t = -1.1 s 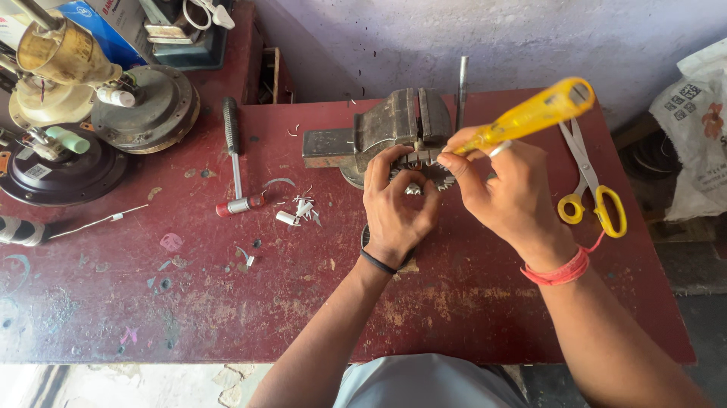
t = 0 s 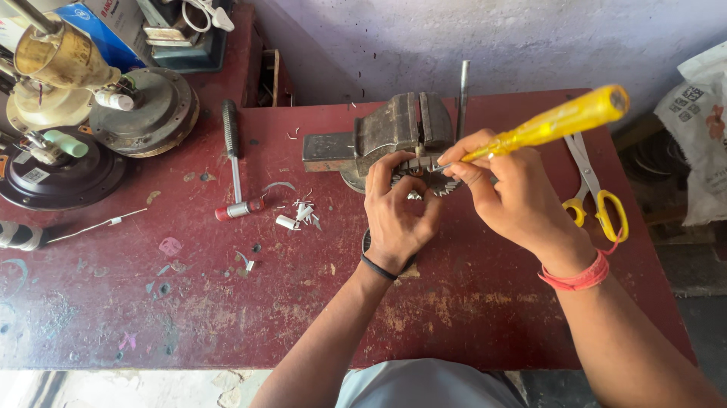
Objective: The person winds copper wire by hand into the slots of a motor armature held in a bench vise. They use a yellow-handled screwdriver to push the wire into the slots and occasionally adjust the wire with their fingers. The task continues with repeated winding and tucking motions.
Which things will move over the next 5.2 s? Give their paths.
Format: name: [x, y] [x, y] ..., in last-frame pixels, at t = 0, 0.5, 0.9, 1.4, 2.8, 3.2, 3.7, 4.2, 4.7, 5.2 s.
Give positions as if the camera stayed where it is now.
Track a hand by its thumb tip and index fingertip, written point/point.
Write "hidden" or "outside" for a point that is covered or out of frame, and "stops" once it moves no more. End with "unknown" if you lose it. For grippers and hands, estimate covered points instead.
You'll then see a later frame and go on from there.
yellow-handled screwdriver: [517, 138] [512, 127] [518, 127] [529, 183] [498, 261] stops
left hand: [429, 195]/[423, 192] [429, 198]/[422, 193] [430, 198]/[423, 193] [429, 203]/[420, 203] [440, 228]/[434, 225] [431, 187]/[425, 189] [427, 176]/[414, 179] [430, 182]/[417, 180] [434, 186]/[424, 182] [438, 193]/[428, 190]
right hand: [455, 163]/[452, 161] [456, 158]/[449, 161] [458, 156]/[453, 156] [500, 218]/[501, 220] [447, 192]/[434, 175] [439, 185]/[443, 173] [435, 188]/[442, 175] [437, 179]/[432, 152] [431, 176]/[427, 154] [438, 175]/[431, 156]

